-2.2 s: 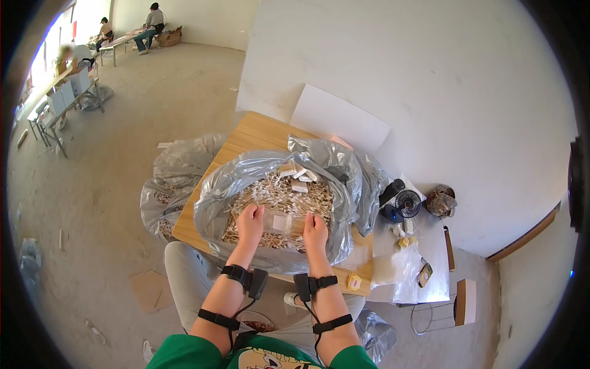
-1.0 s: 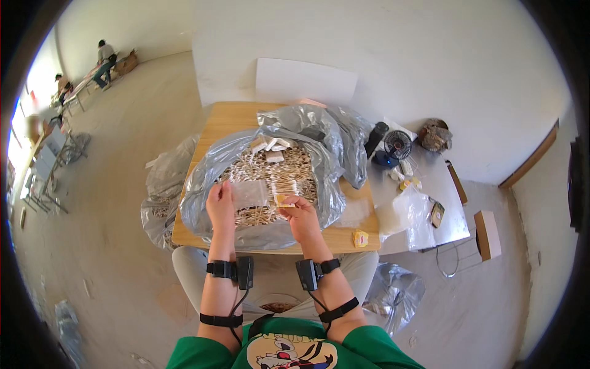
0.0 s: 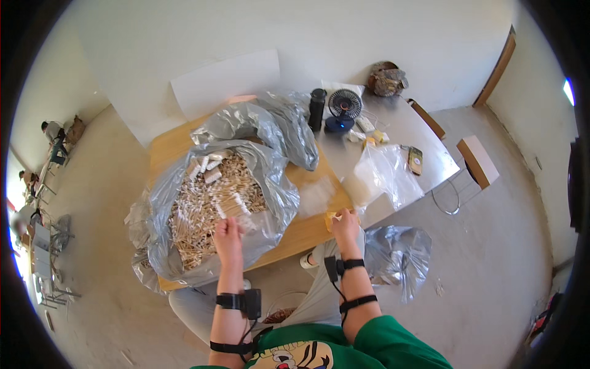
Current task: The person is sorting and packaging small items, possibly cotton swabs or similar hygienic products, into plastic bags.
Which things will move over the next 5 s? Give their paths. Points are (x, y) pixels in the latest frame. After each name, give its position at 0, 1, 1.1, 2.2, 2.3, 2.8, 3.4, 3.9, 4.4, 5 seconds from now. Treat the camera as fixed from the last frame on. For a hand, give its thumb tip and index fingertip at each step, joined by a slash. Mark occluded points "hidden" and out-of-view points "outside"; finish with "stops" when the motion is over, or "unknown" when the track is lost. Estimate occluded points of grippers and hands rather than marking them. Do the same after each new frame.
small clear plastic bag: (254, 224) (317, 197) stops
small clear plastic bag: (213, 175) (213, 175) (214, 173) (222, 221) (221, 224) (218, 244) (228, 243) (224, 238) (235, 245) (229, 230)
bunch of cotton swabs: (213, 175) (213, 175) (214, 173) (223, 222) (221, 224) hidden hidden (224, 236) (227, 234) (230, 231)
left hand: (231, 216)/(238, 225) (218, 190)/(215, 180) (225, 186)/(223, 175) (221, 228)/(217, 226) (220, 231)/(218, 232) (224, 239)/(227, 242) (236, 245)/(233, 247) (235, 247)/(232, 249) (238, 248)/(235, 250) (221, 232)/(217, 230)
right hand: (336, 215)/(339, 215) (297, 212)/(299, 193) (296, 216)/(299, 195) (234, 207)/(234, 206) (232, 218)/(231, 216) (231, 246)/(223, 239) (241, 243)/(237, 233) (238, 246)/(234, 238) (244, 239)/(241, 231) (250, 219)/(247, 215)

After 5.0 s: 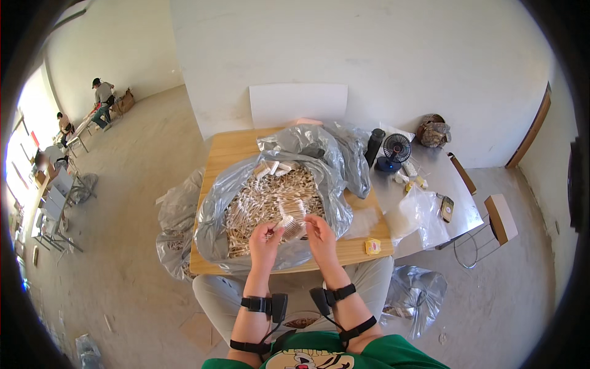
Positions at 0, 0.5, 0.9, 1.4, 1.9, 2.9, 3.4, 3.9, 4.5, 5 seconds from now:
small clear plastic bag: (291, 228) (283, 232) (280, 231) (276, 234) (280, 238) (278, 234) (277, 234) (279, 234) (255, 232) (255, 235)
bunch of cotton swabs: (292, 229) (284, 234) (280, 233) (276, 234) (281, 238) (279, 234) (278, 234) (280, 234) (287, 205) (290, 212)
yellow and white label card: hidden hidden hidden hidden hidden hidden hidden hidden (290, 192) (302, 179)
left hand: (281, 228)/(277, 226) (274, 224)/(273, 227) (266, 220)/(266, 223) (264, 223)/(259, 235) (268, 227)/(263, 238) (261, 225)/(262, 236) (259, 226)/(259, 237) (261, 223)/(260, 235) (237, 224)/(236, 235) (236, 227)/(236, 239)
right hand: (309, 224)/(306, 221) (288, 218)/(289, 220) (296, 212)/(297, 214) (287, 227)/(287, 228) (291, 224)/(292, 230) (291, 220)/(290, 225) (293, 220)/(292, 226) (294, 220)/(293, 230) (294, 192)/(295, 192) (309, 189)/(308, 181)

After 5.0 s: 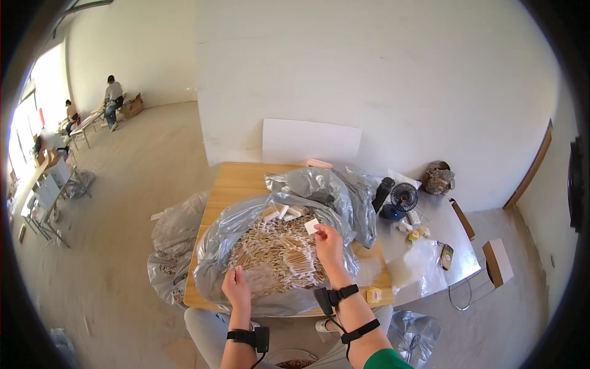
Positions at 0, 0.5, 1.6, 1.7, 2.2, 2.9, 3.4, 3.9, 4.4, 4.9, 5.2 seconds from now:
small clear plastic bag: (259, 279) (266, 280) (371, 270) stops
yellow and white label card: (312, 226) (374, 270) (374, 292) stops
small clear plastic bag: hidden hidden hidden (276, 213) (266, 212) (288, 255) (304, 290) (294, 297) (300, 297) (299, 296) (303, 286)
bunch of cotton swabs: hidden hidden hidden (276, 213) (266, 212) (289, 255) (304, 290) (302, 291) (301, 293) (299, 294) (302, 285)
left hand: (239, 268)/(238, 279) (241, 267)/(243, 281) (301, 267)/(301, 275) (279, 259)/(281, 266) (278, 228)/(275, 221) (276, 263)/(275, 260) (301, 289)/(297, 291) (284, 291)/(287, 295) (297, 295)/(294, 299) (298, 299)/(292, 299) (294, 288)/(284, 285)
right hand: (318, 236)/(317, 228) (378, 270)/(379, 270) (364, 282)/(367, 280) (362, 277)/(366, 274) (357, 286)/(367, 277) (324, 269)/(321, 265) (313, 286)/(312, 283) (300, 300)/(295, 294) (306, 299)/(303, 290) (307, 295)/(306, 287) (319, 285)/(314, 280)

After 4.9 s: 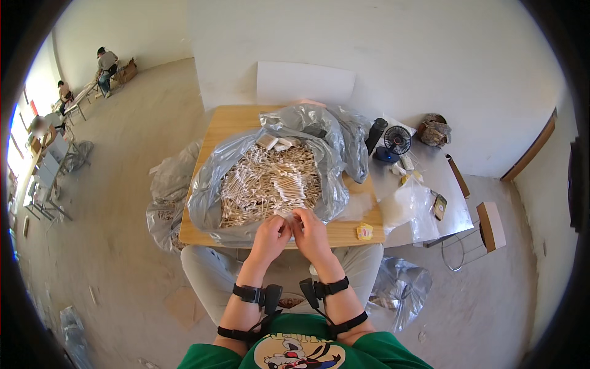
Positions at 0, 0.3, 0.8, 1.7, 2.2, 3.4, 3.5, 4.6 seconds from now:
small clear plastic bag: (288, 217) (293, 210) (282, 209) (265, 187) (273, 200) (236, 199) (236, 199) (287, 217)
bunch of cotton swabs: (288, 215) (292, 209) (283, 210) (267, 190) (275, 200) (266, 176) (265, 184) (289, 179)
yellow and white label card: hidden hidden hidden hidden hidden (266, 164) (265, 164) (365, 231)
left hand: (288, 226)/(282, 226) (284, 213)/(274, 210) (282, 209)/(278, 206) (253, 178)/(255, 179) (263, 186)/(260, 195) (220, 190)/(223, 203) (220, 191)/(223, 204) (264, 202)/(267, 212)
right hand: (297, 221)/(295, 211) (310, 213)/(305, 207) (295, 204)/(292, 202) (288, 188)/(285, 191) (287, 196)/(286, 193) (279, 164)/(278, 164) (278, 164)/(276, 162) (367, 228)/(372, 229)

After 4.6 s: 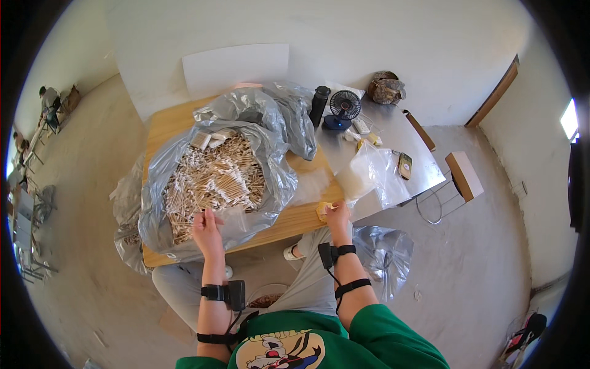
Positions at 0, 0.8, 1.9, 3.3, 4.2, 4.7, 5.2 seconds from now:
small clear plastic bag: (232, 220) (311, 182) (310, 187) stops
cotton swab packet with yellow label: (200, 140) (200, 140) (193, 142) (221, 218) (228, 211) stops
left hand: (207, 209)/(214, 218) (225, 195)/(228, 204) (204, 153)/(198, 149) (219, 220)/(222, 224) (231, 225)/(227, 229) stops
right hand: (328, 205)/(334, 205) (315, 196)/(321, 192) (308, 210)/(309, 207) (233, 228)/(228, 221) (237, 227)/(233, 216) (242, 222)/(243, 212) (240, 226)/(239, 214)

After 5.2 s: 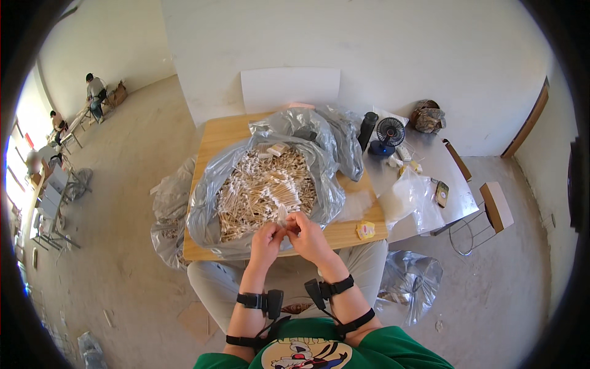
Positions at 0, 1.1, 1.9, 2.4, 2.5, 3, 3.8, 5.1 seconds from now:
cotton swab packet with yellow label: (282, 218) (283, 221) (284, 223) (284, 220) (282, 220) (286, 229) (281, 221) (267, 213)
left hand: (284, 231)/(281, 234) (284, 229)/(280, 235) (283, 232)/(280, 235) (287, 233)/(282, 237) (287, 232)/(282, 236) (283, 236)/(279, 238) (271, 221)/(272, 224) (260, 207)/(263, 206)
right hand: (290, 230)/(291, 220) (288, 230)/(290, 221) (288, 234)/(289, 224) (293, 231)/(295, 221) (294, 231)/(295, 220) (293, 229)/(293, 219) (294, 228)/(292, 220) (274, 202)/(275, 203)

